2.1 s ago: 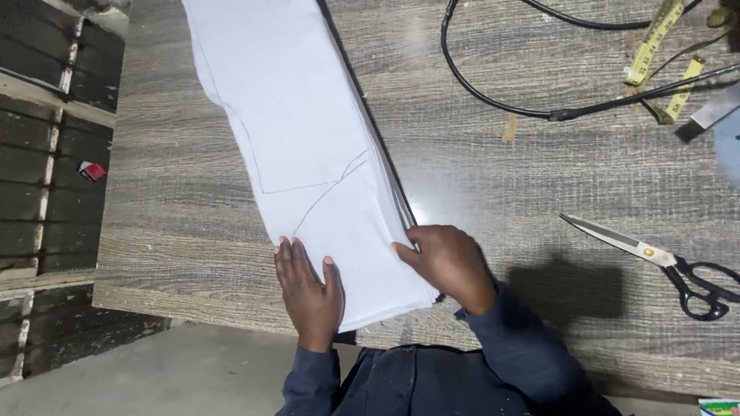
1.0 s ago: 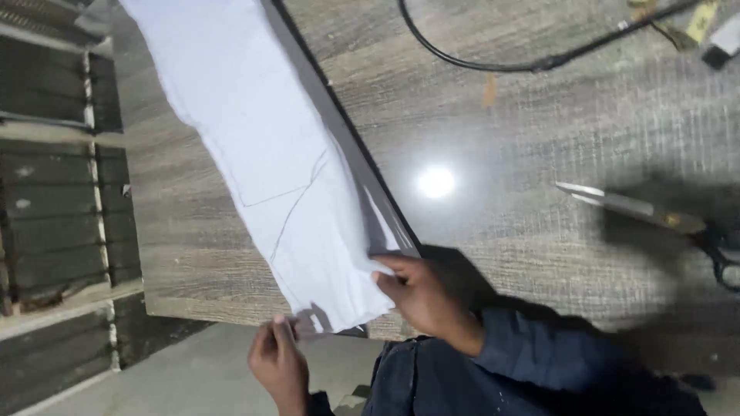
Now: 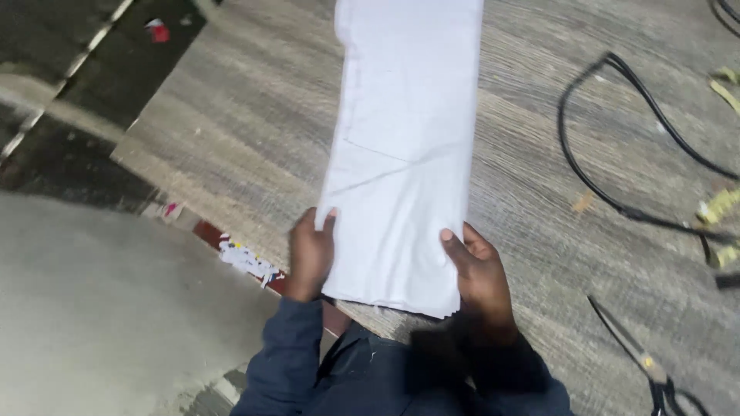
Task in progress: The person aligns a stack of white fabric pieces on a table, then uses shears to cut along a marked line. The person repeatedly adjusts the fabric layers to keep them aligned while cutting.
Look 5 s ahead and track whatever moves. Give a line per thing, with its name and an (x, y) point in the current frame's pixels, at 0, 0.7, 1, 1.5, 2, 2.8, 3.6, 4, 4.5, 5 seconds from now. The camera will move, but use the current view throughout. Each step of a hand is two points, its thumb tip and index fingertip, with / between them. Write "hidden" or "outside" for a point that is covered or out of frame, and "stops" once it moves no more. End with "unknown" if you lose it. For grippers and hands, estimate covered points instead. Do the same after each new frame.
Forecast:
stack of white fabric pieces: (405, 110) (421, 107) (424, 111) (440, 109) (437, 102) (454, 109) (430, 109) (450, 106) (457, 112) (450, 121)
left hand: (324, 212)/(325, 223) (333, 215)/(331, 242) (335, 221)/(327, 245) (326, 218)/(324, 247) (319, 218)/(319, 226) (331, 269)/(361, 251) (331, 253)/(339, 232) (291, 264)/(280, 230) (318, 256)/(317, 240) (311, 239)/(304, 240)
right hand: (436, 229)/(433, 210) (457, 243)/(455, 246) (455, 264)/(472, 289) (475, 271)/(460, 272) (490, 270)/(460, 274) (470, 259)/(479, 288) (471, 269)/(450, 267) (472, 261)/(468, 280) (498, 255)/(505, 287) (493, 262)/(487, 286)

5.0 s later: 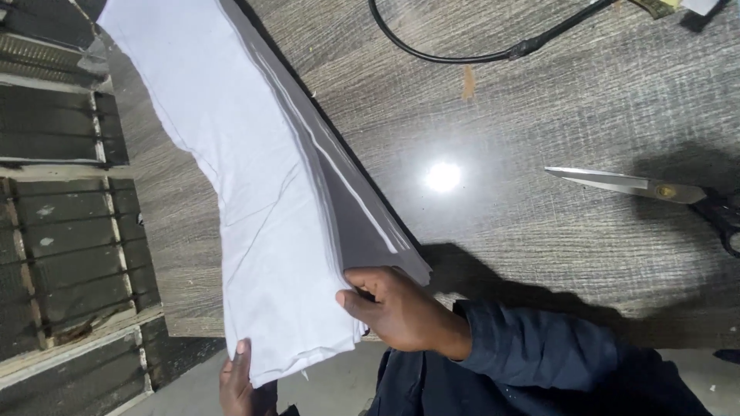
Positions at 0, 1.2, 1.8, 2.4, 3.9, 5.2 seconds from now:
stack of white fabric pieces: (257, 173) (270, 166) (270, 172) (278, 173) (255, 154) (267, 131)
left hand: (247, 341)/(260, 334) (284, 328)/(294, 327) (310, 317)/(319, 330) (320, 313)/(314, 349) (303, 272)/(281, 272) (304, 213)/(270, 186)
right hand: (339, 291)/(359, 309) (372, 275)/(374, 279) (384, 272)/(399, 289) (403, 284)/(427, 303) (341, 210)/(355, 194) (378, 145)/(365, 147)

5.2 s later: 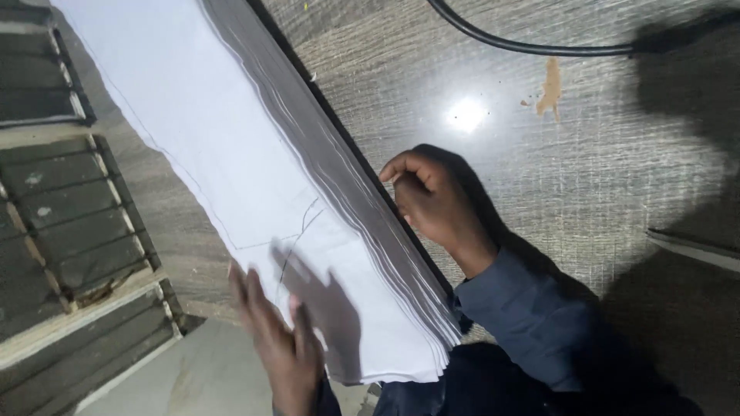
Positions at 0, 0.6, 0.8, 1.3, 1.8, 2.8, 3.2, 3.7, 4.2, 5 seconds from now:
stack of white fabric pieces: (245, 173) (275, 106) (263, 109) (269, 87) (249, 116) (271, 222) (262, 180) (251, 170) (250, 162) (248, 136)
left hand: (304, 290)/(256, 255) (320, 156)/(271, 106) (342, 190)/(287, 115) (273, 101)/(184, 49) (362, 164)/(313, 123) (389, 242)/(334, 191) (283, 263)/(254, 229) (274, 247)/(237, 239) (276, 235)/(243, 232) (278, 232)/(248, 229)
right hand: (404, 180)/(386, 182) (419, 144)/(401, 150) (417, 148)/(399, 145) (417, 148)/(398, 145) (413, 155)/(395, 152) (397, 192)/(378, 194) (402, 197)/(376, 188) (387, 196)/(358, 185) (365, 171)/(342, 152) (337, 151)/(307, 109)

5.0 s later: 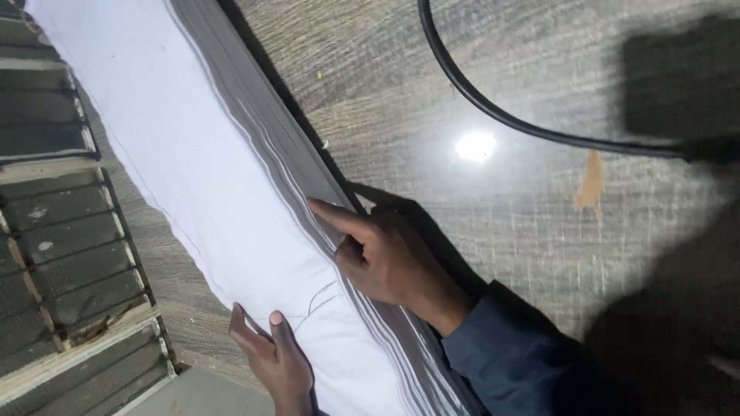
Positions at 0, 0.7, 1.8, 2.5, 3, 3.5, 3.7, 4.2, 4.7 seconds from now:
stack of white fabric pieces: (243, 220) (249, 202) (229, 227) (223, 294) outside outside (200, 291) (219, 274) (243, 275)
left hand: (272, 319)/(241, 309) (274, 313)/(243, 302) (269, 314)/(236, 306) (264, 358)/(228, 339) outside (259, 349)/(257, 339) (211, 334)/(218, 324) (193, 321)/(214, 319) (214, 334)/(240, 305)
right hand: (339, 245)/(307, 199) (293, 214)/(291, 165) (277, 252)/(339, 243) outside/(387, 403) outside outside outside outside outside

